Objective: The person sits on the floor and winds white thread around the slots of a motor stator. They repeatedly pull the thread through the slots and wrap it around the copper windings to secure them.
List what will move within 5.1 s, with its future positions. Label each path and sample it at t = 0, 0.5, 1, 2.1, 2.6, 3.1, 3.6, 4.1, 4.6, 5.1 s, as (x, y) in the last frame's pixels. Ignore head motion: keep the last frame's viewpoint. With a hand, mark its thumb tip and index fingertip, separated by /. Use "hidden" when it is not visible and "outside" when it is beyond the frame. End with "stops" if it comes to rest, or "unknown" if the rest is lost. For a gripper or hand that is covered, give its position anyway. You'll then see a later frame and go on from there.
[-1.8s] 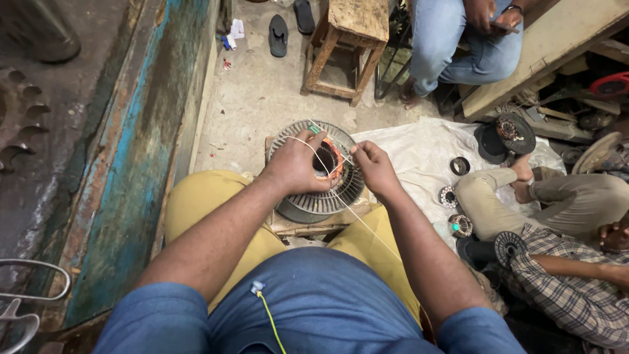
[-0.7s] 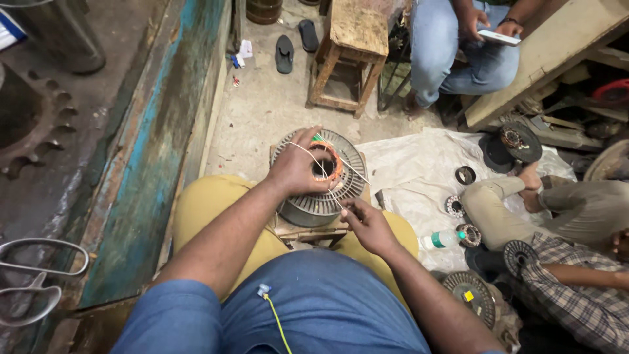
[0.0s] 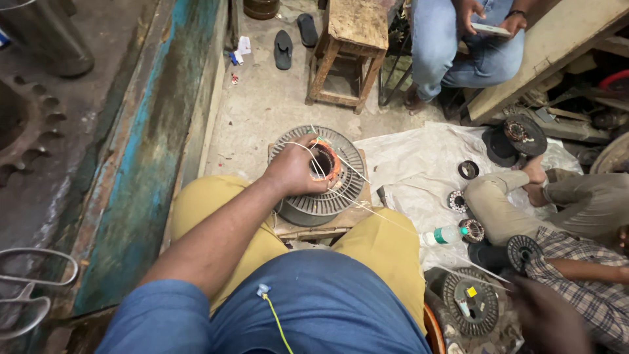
white thread: (383, 217) (376, 243) (334, 197) (326, 192) (388, 226) (374, 221) (371, 227) (347, 215) (335, 200) (335, 199)
left hand: (329, 185)/(315, 156) (329, 187)/(315, 156) (330, 184)/(317, 154) (331, 185)/(320, 151) (328, 185)/(321, 155) (329, 184)/(314, 142) (322, 159)/(308, 124) (282, 93)/(284, 97) outside/(239, 19) outside/(267, 22)
right hand: (514, 293)/(517, 278) (554, 294)/(558, 273) (349, 215)/(350, 211) (338, 212)/(338, 202) (512, 295)/(518, 290) (470, 277)/(478, 272) (467, 294)/(476, 287) (465, 308)/(470, 303) (487, 323)/(492, 320) (497, 335)/(504, 330)

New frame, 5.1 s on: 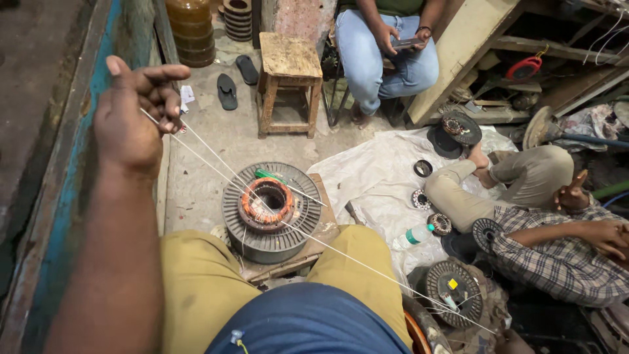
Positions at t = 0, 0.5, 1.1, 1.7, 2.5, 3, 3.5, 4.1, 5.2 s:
white thread: (295, 230) (289, 238) (274, 211) (292, 237) (288, 183) (287, 194) (291, 203) (289, 220) (306, 237)
left hand: (105, 59)/(184, 81) (189, 95)/(245, 98) (286, 103)/(319, 99) (279, 93)/(309, 95) (308, 58)/(320, 75) (277, 164)/(265, 159) (279, 226)/(278, 206) (283, 232)/(275, 217) (283, 217)/(279, 205)
right hand: (481, 322)/(486, 315) (408, 262)/(408, 248) (295, 227)/(289, 203) (473, 218)/(514, 183) (290, 220)/(286, 216) (303, 213)/(298, 212) (297, 205)/(293, 205) (296, 238)/(295, 241) (280, 188)/(281, 183)

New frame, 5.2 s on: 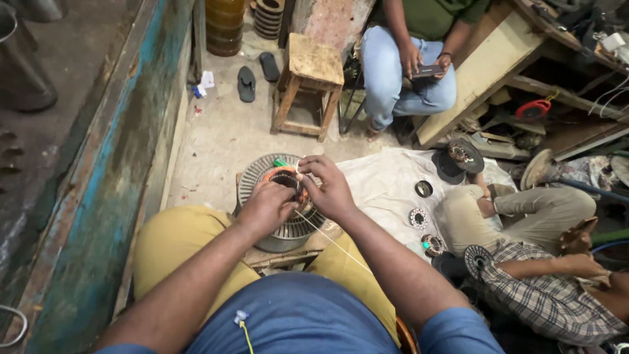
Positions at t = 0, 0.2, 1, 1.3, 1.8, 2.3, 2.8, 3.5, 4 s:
white thread: (316, 228) (318, 228) (311, 229) (360, 240) (342, 245) (311, 228) (313, 241) (312, 227) (304, 235)
left hand: (296, 207)/(294, 195) (296, 202)/(291, 197) (292, 200)/(289, 196) (291, 201)/(289, 197) (290, 196)/(285, 195) (293, 191)/(285, 190) (296, 194)/(290, 195) (295, 225)/(283, 207) (298, 218)/(285, 206)
right hand: (300, 177)/(302, 173) (303, 173)/(308, 166) (331, 253)/(331, 250) (435, 275)/(437, 273) (396, 257)/(402, 237) (326, 243)/(323, 239) (339, 274)/(334, 275) (339, 231)/(332, 238) (321, 252)/(316, 258)

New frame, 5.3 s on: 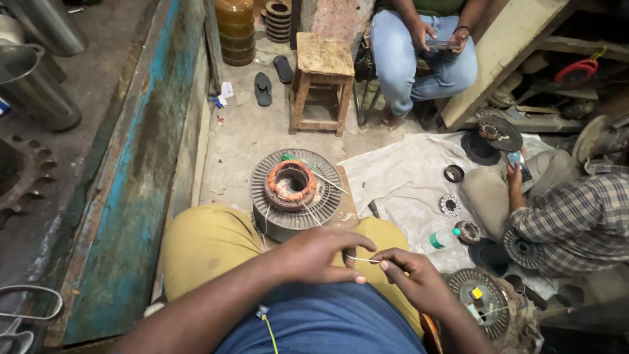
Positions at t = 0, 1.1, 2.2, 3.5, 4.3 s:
white thread: (364, 260) (368, 240) (330, 220) (350, 254) (289, 221)
left hand: (357, 284)/(369, 249) (310, 244)/(322, 225) (349, 276)/(368, 233) (262, 245)/(282, 213) (338, 279)/(349, 241)
right hand: (384, 265)/(376, 263) (430, 259)/(424, 242) (363, 257)/(357, 252) (471, 259)/(456, 249) (392, 285)/(379, 267)

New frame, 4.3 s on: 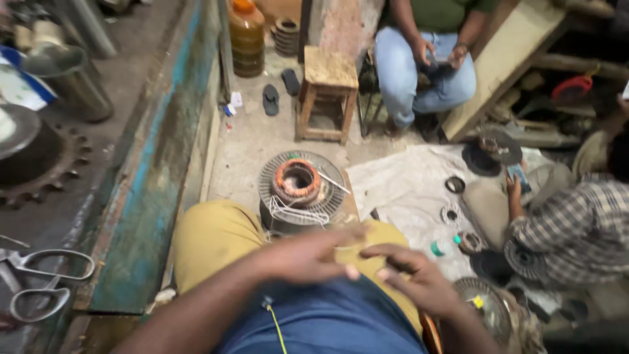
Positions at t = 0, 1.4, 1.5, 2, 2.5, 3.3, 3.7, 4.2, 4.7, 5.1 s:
white thread: (295, 211) (358, 275) (350, 256) (338, 225) (333, 247) (298, 253) (277, 260) (276, 248) (276, 243) (273, 229)
left hand: (339, 264)/(351, 231) (333, 277)/(336, 265) (294, 242)/(295, 235) (231, 198)/(229, 195) (230, 226)/(224, 196) (340, 309)/(343, 301) (339, 307)/(336, 305) (356, 295)/(351, 286) (355, 287)/(348, 288) (346, 255)/(343, 262)
right hand: (390, 274)/(378, 258) (401, 296)/(392, 290) (429, 293)/(421, 288) (467, 271)/(458, 263) (488, 264)/(483, 253) (376, 304)/(371, 298) (396, 280)/(401, 279) (381, 294)/(379, 278) (411, 264)/(417, 269) (486, 229)/(478, 236)

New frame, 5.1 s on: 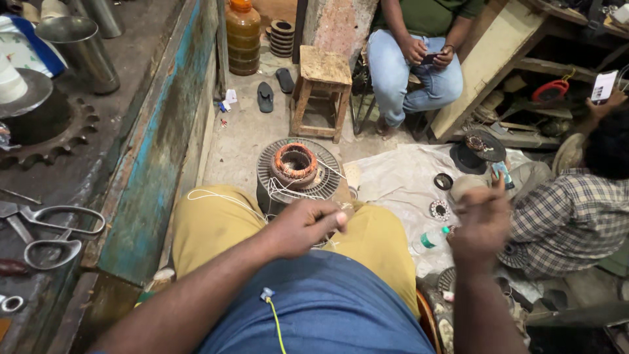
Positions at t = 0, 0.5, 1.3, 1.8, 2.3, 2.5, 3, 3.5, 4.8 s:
motor stator with copper windings: (294, 165) (294, 165) (294, 162) (297, 164) (295, 169) (296, 168) (307, 183) stops
white thread: (275, 197) (283, 186) (305, 194) (308, 207) (310, 214) (308, 214) (317, 208) (315, 206) (229, 186)
left hand: (345, 218)/(341, 228) (363, 207)/(359, 209) (295, 185)/(277, 135) (299, 190)/(289, 141) (292, 178)/(281, 143) (293, 182)/(285, 145) (304, 206)/(298, 155) stops
right hand: (473, 193)/(465, 199) (374, 200)/(371, 190) (388, 162)/(397, 159) (390, 190)/(398, 185) (387, 201)/(391, 197) (384, 200)/(388, 196) (357, 201)/(360, 196) (338, 197)/(342, 193) (324, 195)/(321, 189)

